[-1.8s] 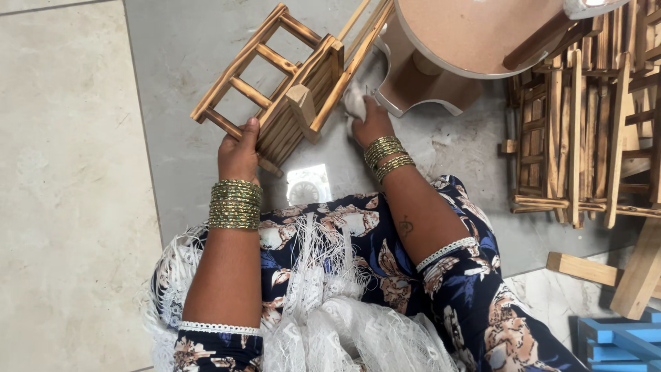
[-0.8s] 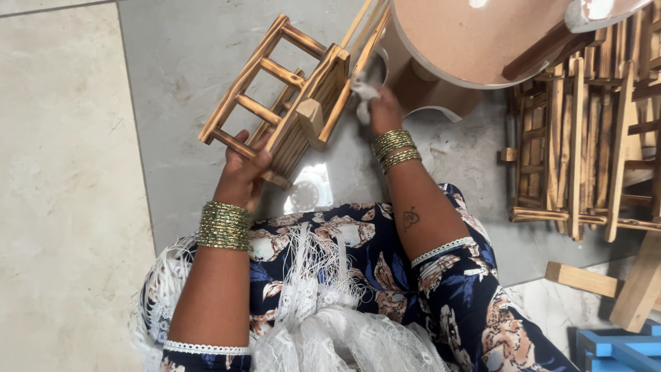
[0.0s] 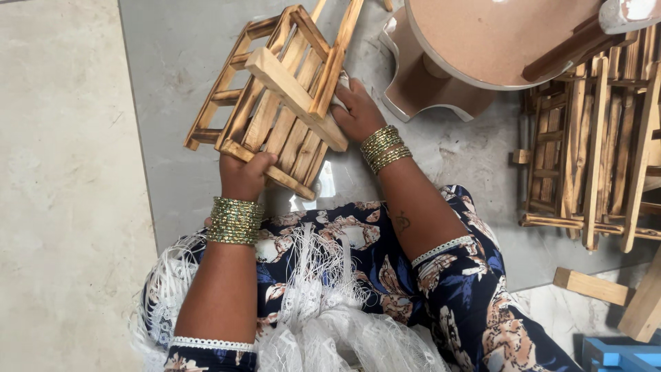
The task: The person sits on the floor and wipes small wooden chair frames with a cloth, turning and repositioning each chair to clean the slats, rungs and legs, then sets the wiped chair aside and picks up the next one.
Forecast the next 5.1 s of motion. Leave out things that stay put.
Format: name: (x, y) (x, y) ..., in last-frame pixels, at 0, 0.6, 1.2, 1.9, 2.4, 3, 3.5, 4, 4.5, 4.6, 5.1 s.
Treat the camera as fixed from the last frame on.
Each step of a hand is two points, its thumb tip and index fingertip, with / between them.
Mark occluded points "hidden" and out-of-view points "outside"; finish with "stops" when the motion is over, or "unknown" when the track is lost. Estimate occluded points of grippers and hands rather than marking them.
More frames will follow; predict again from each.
slatted wooden toy cart frame: (283, 98) (282, 99) (280, 101) (279, 103) (286, 101) (292, 101) (297, 94) (305, 88) stops
off-white wiping cloth: (341, 89) (353, 112) (335, 94) (352, 110) (364, 120) (366, 115) (362, 126) (343, 83) (356, 68) (359, 75) (343, 75)
left hand: (271, 155)/(263, 130) (261, 149)/(245, 120) (252, 144)/(233, 119) (260, 148)/(253, 129) (268, 149)/(261, 128) (282, 151)/(276, 126) (278, 133)/(279, 119) (281, 134)/(284, 126) (280, 136)/(283, 130) (282, 136)/(282, 129) (283, 131)/(269, 120)
right hand: (337, 109)/(329, 87) (355, 120)/(355, 98) (349, 106)/(334, 81) (346, 107)/(326, 87) (374, 129)/(362, 102) (377, 125)/(369, 113) (374, 136)/(367, 115) (356, 105)/(350, 78) (358, 92)/(354, 63) (366, 96)/(363, 74) (354, 102)/(341, 76)

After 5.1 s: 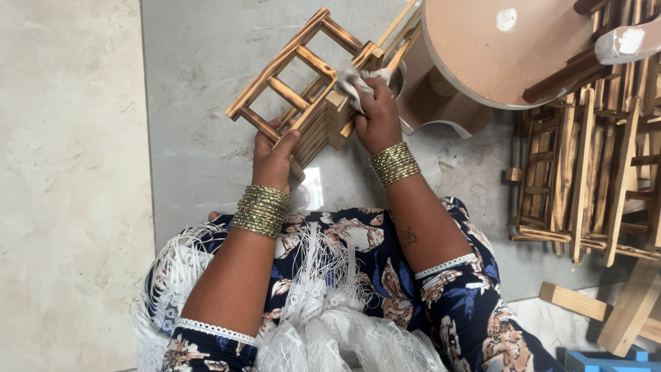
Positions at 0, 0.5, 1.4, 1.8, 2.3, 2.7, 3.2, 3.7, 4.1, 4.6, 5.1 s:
slatted wooden toy cart frame: (320, 93) (316, 86) (329, 91) (332, 90) (332, 87) (330, 86) (328, 88) (323, 85) (328, 81) (295, 92) (295, 95)
off-white wiping cloth: (356, 85) (334, 95) (371, 100) (374, 92) (377, 95) (337, 164) (343, 175) (324, 150) (339, 136) (337, 111) (350, 98)
left hand: (294, 133)/(280, 122) (296, 131)/(284, 121) (305, 128)/(292, 117) (310, 128)/(296, 118) (309, 126)/(296, 118) (315, 131)/(296, 121) (309, 137)/(300, 125) (309, 136)/(300, 121) (319, 144)/(310, 131) (258, 122)/(264, 121) (273, 126)/(265, 122)
right hand: (364, 110)/(354, 85) (345, 126)/(336, 102) (372, 121)/(372, 106) (373, 120)/(365, 90) (364, 133)/(363, 99) (352, 177)/(344, 156) (347, 188)/(343, 169) (320, 173)/(315, 148) (325, 164)/(319, 137) (340, 144)/(326, 119) (355, 117)/(351, 86)

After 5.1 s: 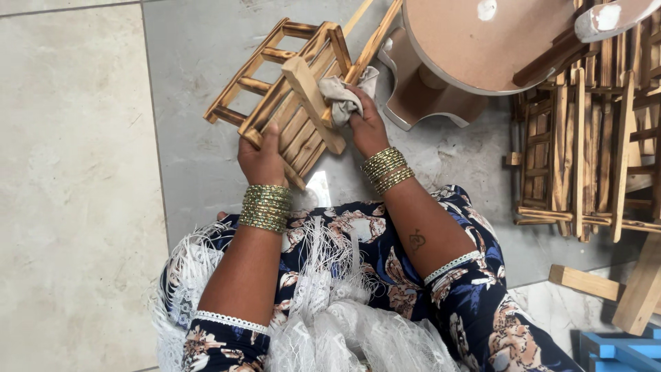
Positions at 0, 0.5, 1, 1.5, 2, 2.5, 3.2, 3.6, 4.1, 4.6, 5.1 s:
slatted wooden toy cart frame: (292, 95) (264, 84) (196, 110) (186, 117) (155, 133) (168, 124) (188, 106) (176, 123) (182, 130) (200, 113) (228, 97)
off-white wiping cloth: (346, 95) (335, 84) (343, 90) (309, 90) (313, 103) (323, 116) (346, 159) (430, 126) (409, 121) (363, 149) (367, 151)
left hand: (273, 126)/(265, 123) (252, 143)/(236, 127) (139, 168)/(124, 143) (130, 178)/(122, 162) (73, 178)/(60, 171) (161, 165)/(117, 168) (240, 121)/(263, 121) (234, 125)/(254, 129) (240, 130)/(252, 124) (284, 125)/(288, 121) (307, 147)/(300, 136)
right hand: (352, 113)/(346, 83) (339, 84)/(336, 66) (353, 82)/(348, 66) (316, 120)/(316, 98) (320, 114)/(323, 102) (338, 131)/(333, 124) (350, 172)/(347, 161) (470, 128)/(445, 112) (408, 144)/(402, 116) (367, 181)/(361, 162) (373, 176)/(367, 159)

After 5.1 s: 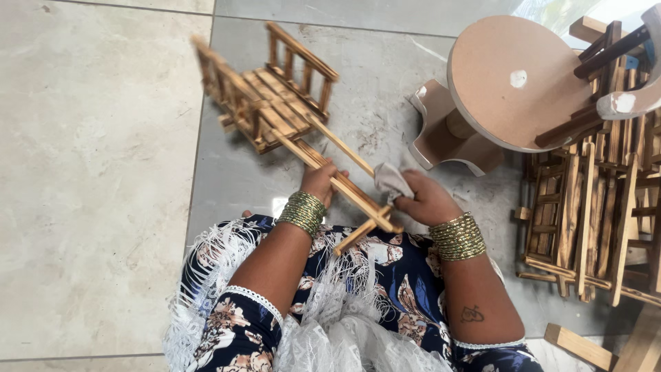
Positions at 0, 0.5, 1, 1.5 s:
slatted wooden toy cart frame: (274, 109) (343, 106) (335, 99) (342, 99)
off-white wiping cloth: (393, 179) (384, 171) (362, 208) (356, 180)
left hand: (335, 167)/(329, 156) (363, 175)/(354, 159) (315, 151)/(337, 148) (326, 141)/(336, 135)
right hand: (395, 203)/(392, 186) (379, 180)/(377, 163) (377, 216)/(368, 205) (369, 201)/(358, 182)

